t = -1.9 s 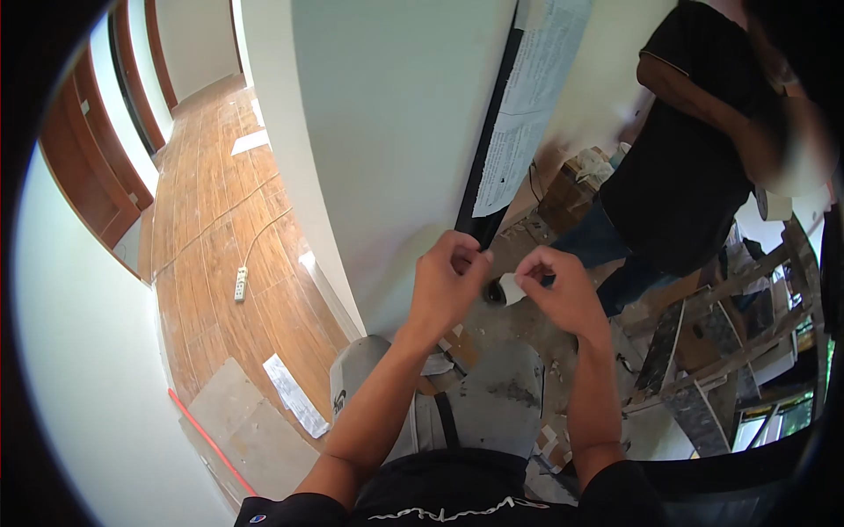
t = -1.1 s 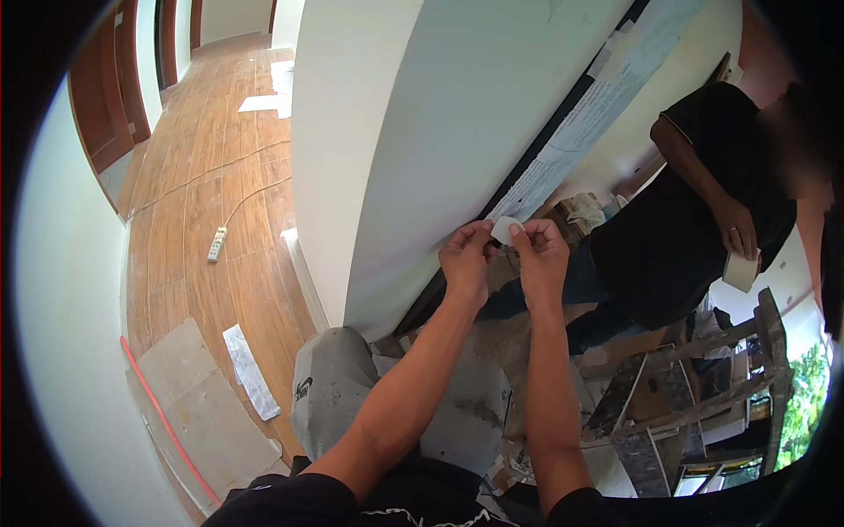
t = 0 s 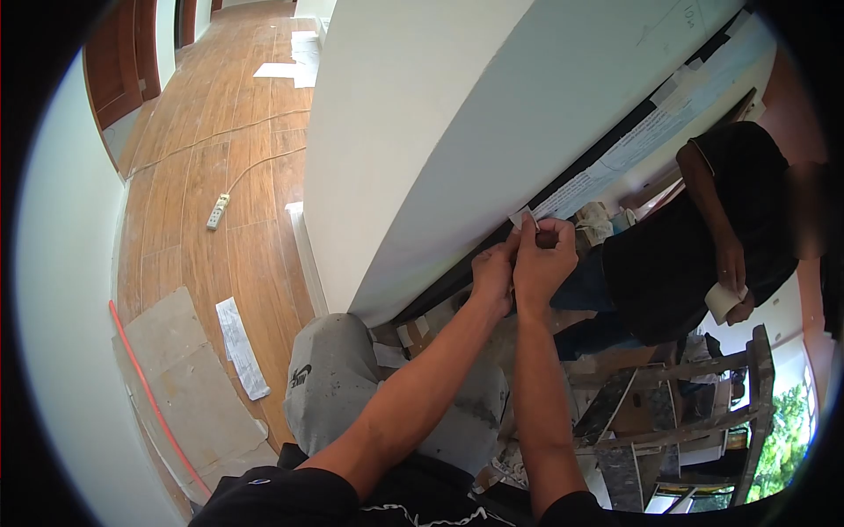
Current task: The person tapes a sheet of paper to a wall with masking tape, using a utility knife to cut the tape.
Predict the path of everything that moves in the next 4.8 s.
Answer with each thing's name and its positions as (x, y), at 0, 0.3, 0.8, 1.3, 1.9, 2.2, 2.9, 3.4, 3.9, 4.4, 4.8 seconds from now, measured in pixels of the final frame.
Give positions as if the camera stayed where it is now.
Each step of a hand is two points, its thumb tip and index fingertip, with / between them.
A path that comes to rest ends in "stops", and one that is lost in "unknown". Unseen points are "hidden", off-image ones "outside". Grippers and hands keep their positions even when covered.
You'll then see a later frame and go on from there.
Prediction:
left hand: (513, 225)/(520, 248) (513, 227)/(527, 241) (512, 220)/(528, 247) (513, 215)/(531, 242) (488, 220)/(510, 213) (401, 335)/(402, 329) (381, 366)/(376, 359) stops
right hand: (527, 216)/(539, 228) (528, 217)/(547, 223) (526, 215)/(548, 224) (534, 203)/(557, 217) (505, 279)/(545, 234) (508, 249)/(548, 225) (599, 226)/(632, 209) (610, 285)/(603, 286) (565, 230)/(611, 195) (626, 244)/(645, 230) (671, 315)/(671, 316)

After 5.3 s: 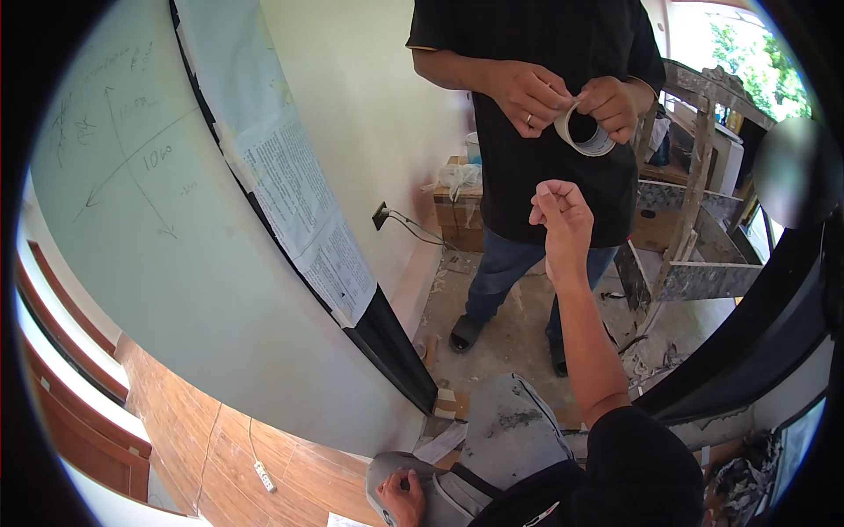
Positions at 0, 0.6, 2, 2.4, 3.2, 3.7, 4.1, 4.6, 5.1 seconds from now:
short piece of masking tape: hidden hidden (572, 240) (364, 347) (305, 281) (293, 269) stops
left hand: (412, 471)/(407, 470) (413, 472)/(406, 472) (424, 449)/(417, 447) (353, 366)/(362, 359) (312, 289)/(313, 289) (297, 279)/(304, 281) (302, 276)/(301, 284) (302, 276)/(304, 288) (304, 276)/(303, 294)
right hand: (540, 188)/(538, 188) (556, 187)/(555, 191) (588, 239)/(572, 243) (371, 357)/(376, 348) (303, 273)/(301, 264) (293, 258)/(290, 254) stops

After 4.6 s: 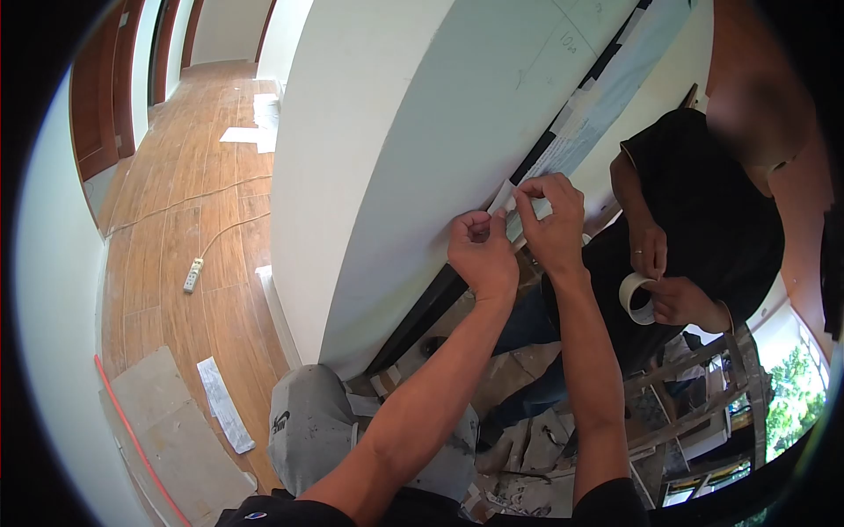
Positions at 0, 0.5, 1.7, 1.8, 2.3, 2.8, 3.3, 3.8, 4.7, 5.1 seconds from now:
left hand: (499, 210)/(486, 216) (504, 212)/(484, 219) (511, 211)/(489, 231) (510, 212)/(488, 232) (506, 221)/(489, 217) (501, 216)/(492, 213) (497, 209)/(498, 215) (493, 211)/(490, 221) (512, 266)/(488, 205) (500, 273)/(483, 205)
right hand: (518, 195)/(524, 193) (524, 198)/(531, 196) (509, 204)/(553, 201) (512, 197)/(556, 195) (523, 202)/(537, 182) (526, 192)/(529, 184) (517, 184)/(522, 183) (516, 185)/(544, 167) (539, 241)/(534, 214) (533, 209)/(528, 174)

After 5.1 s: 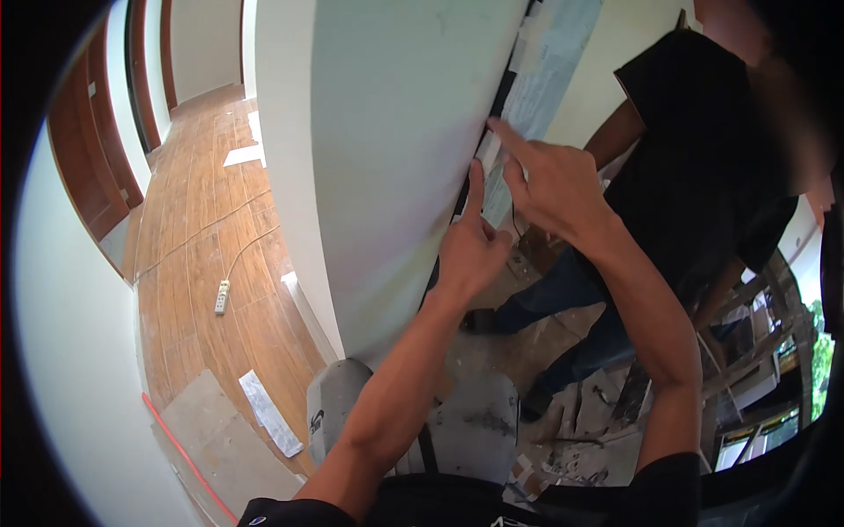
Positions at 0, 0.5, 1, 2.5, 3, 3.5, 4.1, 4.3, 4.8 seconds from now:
left hand: (498, 236)/(464, 167) (480, 197)/(454, 158) (502, 191)/(478, 173) (528, 505)/(525, 499) (501, 513)/(503, 511) (514, 518)/(521, 509) (506, 524)/(513, 516) (511, 524)/(516, 515) outside
right hand: (511, 160)/(497, 123) (527, 445)/(523, 449) (479, 492)/(475, 496) outside outside outside outside outside outside

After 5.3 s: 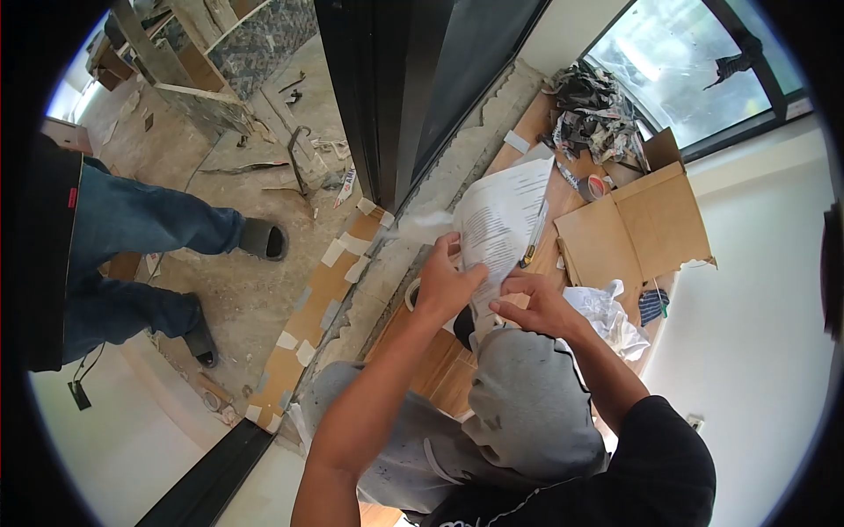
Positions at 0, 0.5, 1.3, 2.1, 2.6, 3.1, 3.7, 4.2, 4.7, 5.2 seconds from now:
torn printed paper sheet: (504, 224) (515, 233) (590, 236) (617, 226) (633, 221) stops
large creased printed paper sheet: (593, 314) (593, 314) (593, 314) (570, 251) (497, 270) (497, 275) (504, 261) (510, 263) (460, 207) (481, 232)
crumpled white paper scrap: hidden hidden hidden hidden (546, 219) (560, 225) (594, 229) (602, 233) (582, 296) (582, 296)
left hand: (486, 266)/(457, 234) (469, 274)/(475, 287) (511, 276)/(505, 263) (509, 265)/(497, 256) (449, 269)/(444, 265) (438, 270)/(436, 268) (437, 264)/(437, 265) (445, 259)/(447, 260) (409, 245)/(408, 240) (398, 233)/(402, 240)
right hand: (498, 306)/(494, 304) (477, 290)/(472, 299) (612, 262)/(598, 266) (586, 291)/(580, 290) (563, 235)/(565, 245) (558, 243)/(561, 242) (578, 236)/(589, 253) (587, 239)/(599, 250) (624, 255)/(640, 256) (554, 220)/(562, 207)

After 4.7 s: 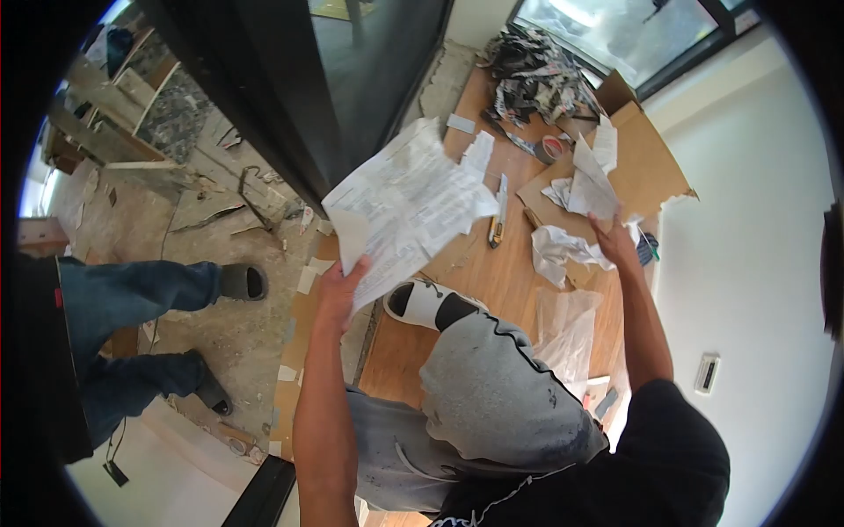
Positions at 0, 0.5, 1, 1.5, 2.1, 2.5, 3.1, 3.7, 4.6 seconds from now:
large creased printed paper sheet: (406, 208) (429, 225) (368, 276) (235, 360) (227, 465) outside outside outside outside
left hand: (363, 259)/(364, 253) (346, 252)/(353, 256) (315, 265)/(332, 269) (180, 406)/(186, 390) (226, 526)/(231, 521) outside unknown
right hand: (591, 211)/(610, 207) (494, 200)/(501, 183) (458, 228)/(470, 168) (176, 332)/(183, 329) (184, 454)/(188, 452) outside outside outside outside

